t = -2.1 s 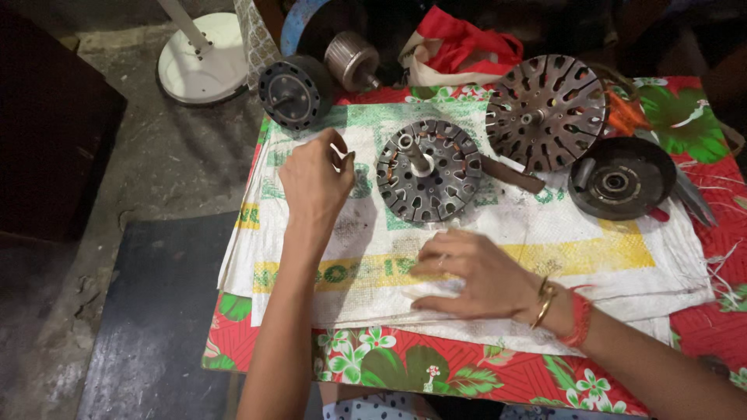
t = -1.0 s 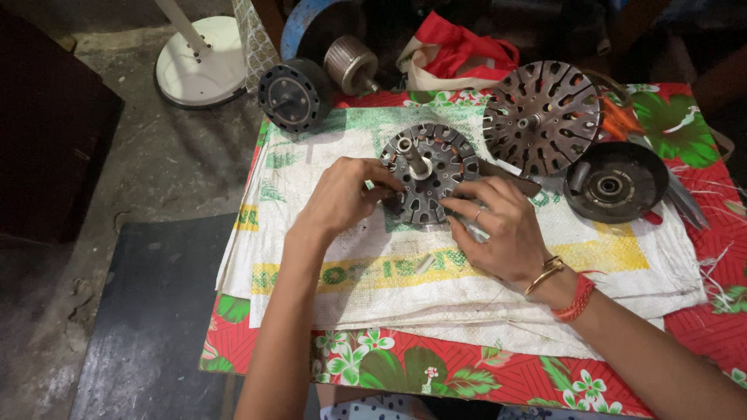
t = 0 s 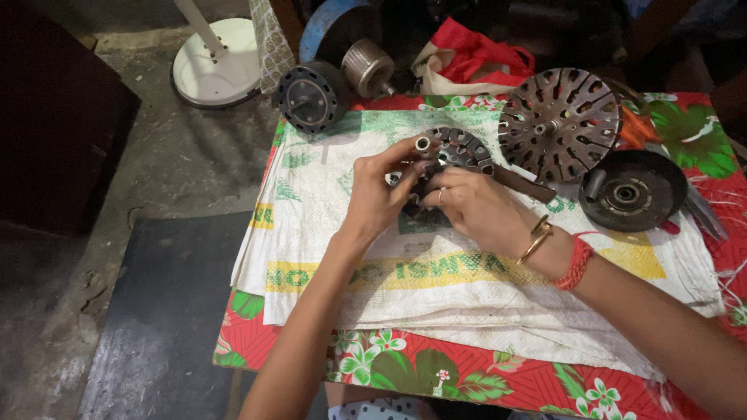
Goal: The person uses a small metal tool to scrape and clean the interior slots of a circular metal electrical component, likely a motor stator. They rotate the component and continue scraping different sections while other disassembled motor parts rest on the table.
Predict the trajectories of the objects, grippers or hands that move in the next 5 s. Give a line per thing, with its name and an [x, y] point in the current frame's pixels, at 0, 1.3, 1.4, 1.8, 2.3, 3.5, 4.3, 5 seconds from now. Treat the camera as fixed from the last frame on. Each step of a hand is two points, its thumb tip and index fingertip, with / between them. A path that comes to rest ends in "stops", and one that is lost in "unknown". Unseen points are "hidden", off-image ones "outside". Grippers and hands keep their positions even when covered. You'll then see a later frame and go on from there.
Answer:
left hand: [421, 167]/[430, 140] [413, 163]/[418, 134] [413, 164]/[419, 133] [416, 162]/[416, 134] [424, 167]/[426, 155] [428, 165]/[396, 124] [464, 220]/[470, 167] [466, 220]/[471, 171]
right hand: [448, 211]/[425, 205] [446, 209]/[425, 205] [446, 209]/[425, 205] [457, 191]/[444, 177] [515, 190]/[506, 161] [520, 184]/[513, 180] [534, 186]/[514, 182] [508, 201]/[505, 179]

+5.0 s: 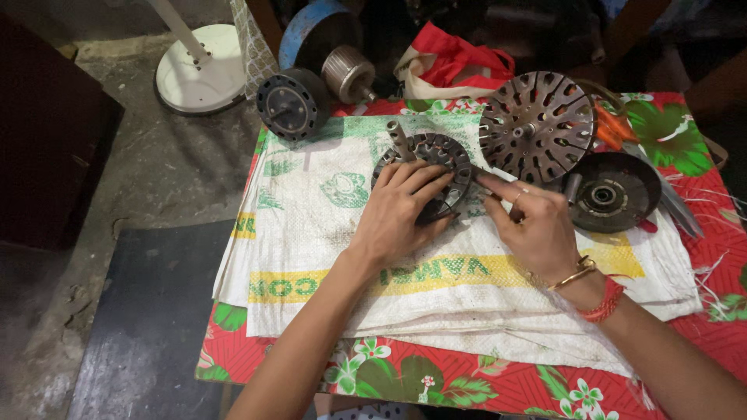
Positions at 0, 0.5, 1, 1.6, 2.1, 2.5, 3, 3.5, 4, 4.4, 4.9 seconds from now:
left hand: [446, 222]/[449, 174] [448, 222]/[449, 174] [454, 233]/[448, 152] [448, 224]/[456, 187] [448, 225]/[456, 189] stops
right hand: [487, 202]/[483, 180] [489, 209]/[476, 196] [495, 210]/[478, 194] [488, 164]/[487, 156] [489, 167]/[479, 167] [487, 162]/[486, 157] [492, 163]/[492, 158] [482, 173]/[480, 167] [480, 171]/[481, 166] [479, 167]/[481, 161] [484, 164]/[481, 158]

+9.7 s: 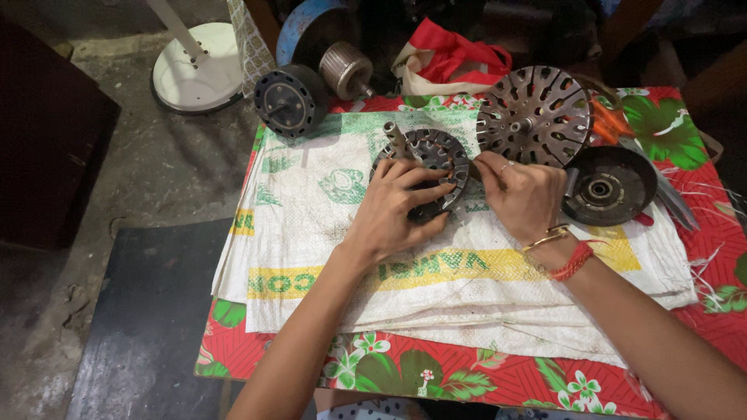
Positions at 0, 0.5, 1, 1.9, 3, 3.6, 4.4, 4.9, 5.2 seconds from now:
left hand: [442, 221]/[449, 188] [441, 222]/[450, 189] [440, 206]/[443, 175] [449, 224]/[453, 170] [436, 232]/[453, 178] stops
right hand: [478, 163]/[479, 157] [479, 169]/[478, 161] [484, 176]/[484, 169] [484, 176]/[476, 166] [477, 189]/[478, 178] [478, 185]/[480, 177] [487, 183]/[476, 174] [482, 177]/[480, 172] [480, 181]/[479, 174]

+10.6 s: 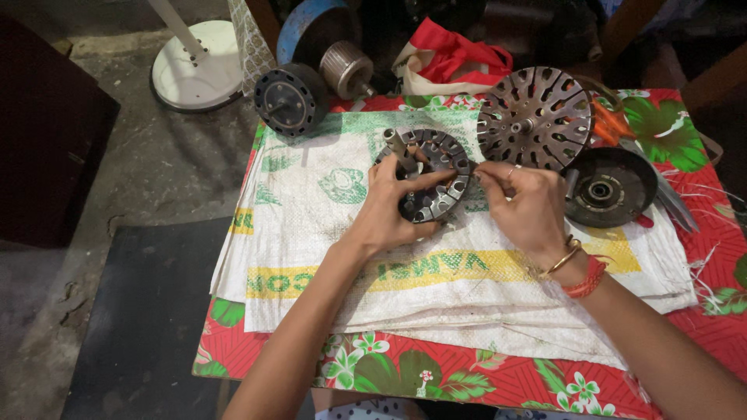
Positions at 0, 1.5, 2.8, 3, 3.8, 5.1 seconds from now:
left hand: [437, 235]/[451, 176] [439, 235]/[449, 185] [438, 233]/[448, 183] [436, 233]/[447, 184] [436, 233]/[449, 186] [440, 236]/[454, 193]
right hand: [483, 174]/[480, 166] [475, 219]/[471, 196] [468, 196]/[460, 191] [470, 192]/[461, 184] [480, 178]/[481, 170] [486, 188]/[480, 186]

